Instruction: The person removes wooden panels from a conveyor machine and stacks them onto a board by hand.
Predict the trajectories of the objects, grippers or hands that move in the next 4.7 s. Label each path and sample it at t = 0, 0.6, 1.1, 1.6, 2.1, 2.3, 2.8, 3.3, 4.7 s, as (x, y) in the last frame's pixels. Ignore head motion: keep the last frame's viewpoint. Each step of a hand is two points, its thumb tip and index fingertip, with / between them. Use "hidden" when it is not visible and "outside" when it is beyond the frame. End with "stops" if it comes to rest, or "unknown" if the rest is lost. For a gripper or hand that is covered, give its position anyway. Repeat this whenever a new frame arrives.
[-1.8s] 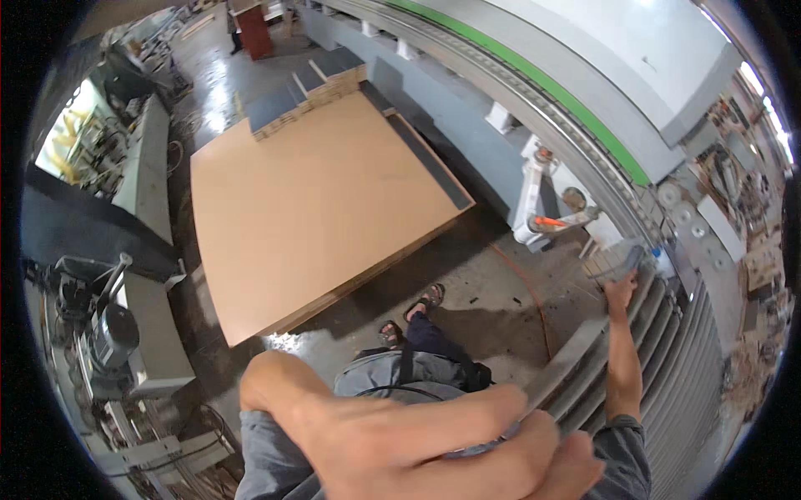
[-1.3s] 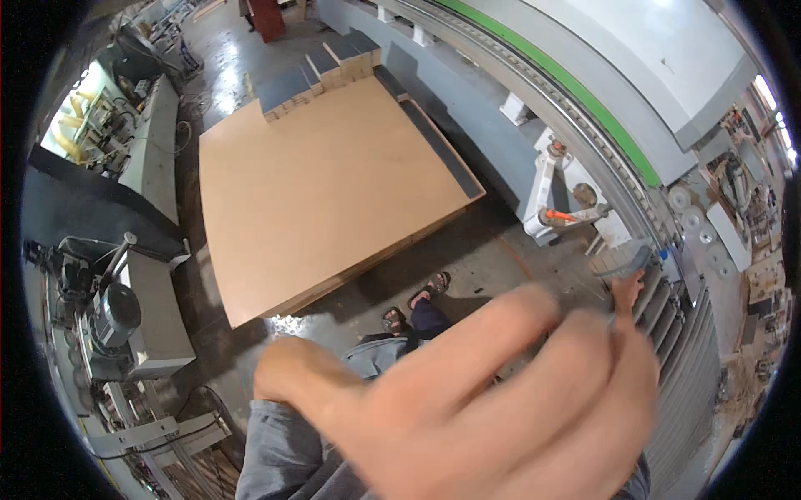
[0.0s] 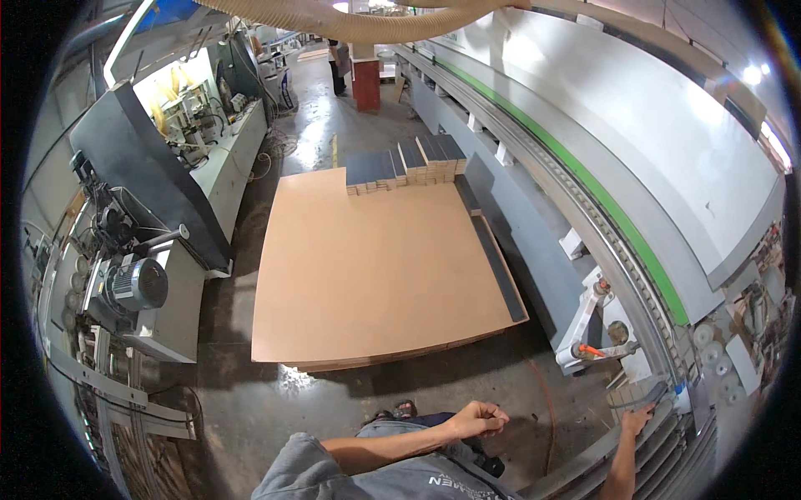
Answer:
right hand: (631, 414)/(657, 402) (630, 412)/(658, 399) (630, 413)/(657, 401) (629, 411)/(657, 401) (632, 399)/(647, 402) (635, 395)/(648, 399) (634, 391)/(650, 391) (632, 391)/(651, 384) (633, 405)/(647, 397)

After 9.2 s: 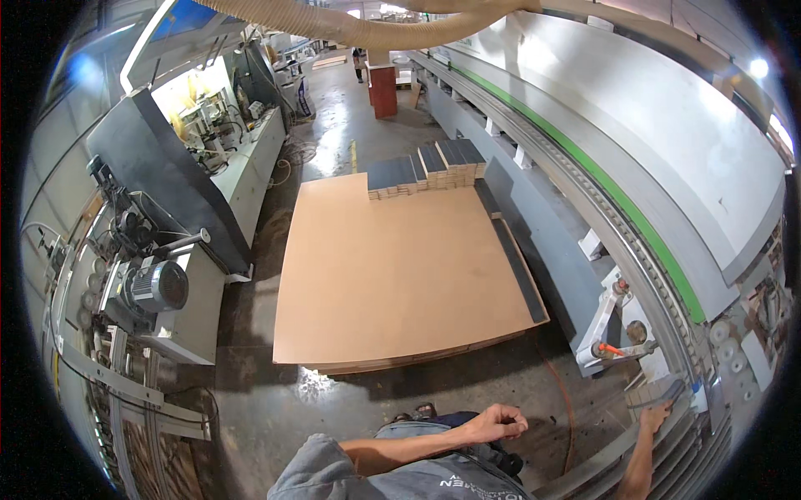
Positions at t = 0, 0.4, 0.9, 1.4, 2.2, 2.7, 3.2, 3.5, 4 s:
left hand: (524, 427)/(524, 429) (524, 427)/(524, 429) (520, 424)/(523, 424) (456, 451)/(472, 439) outside/(538, 498) outside outside outside (452, 384)/(450, 386)

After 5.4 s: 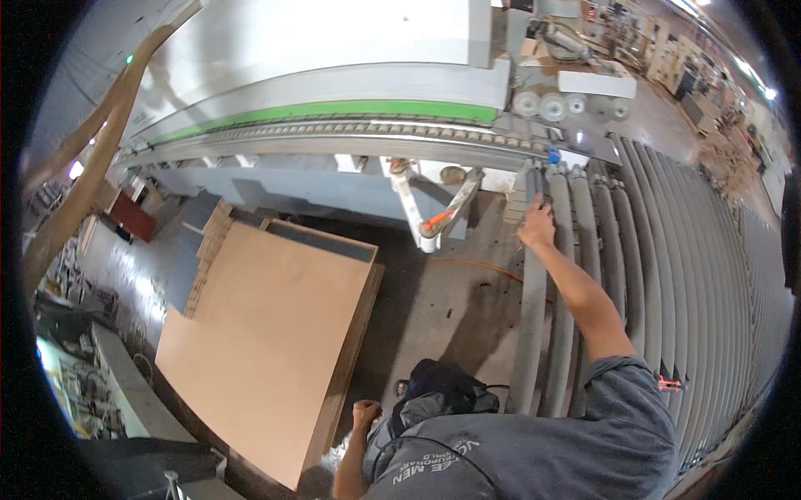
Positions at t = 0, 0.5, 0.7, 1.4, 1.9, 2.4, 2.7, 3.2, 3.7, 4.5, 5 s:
right hand: (524, 230)/(543, 194) (530, 227)/(543, 191) (526, 229)/(542, 195) (524, 230)/(543, 195) (524, 230)/(543, 195) (523, 231)/(542, 195) (525, 230)/(544, 194) (528, 225)/(544, 189) (531, 223)/(545, 188) (533, 218)/(547, 186) (539, 214)/(547, 183)

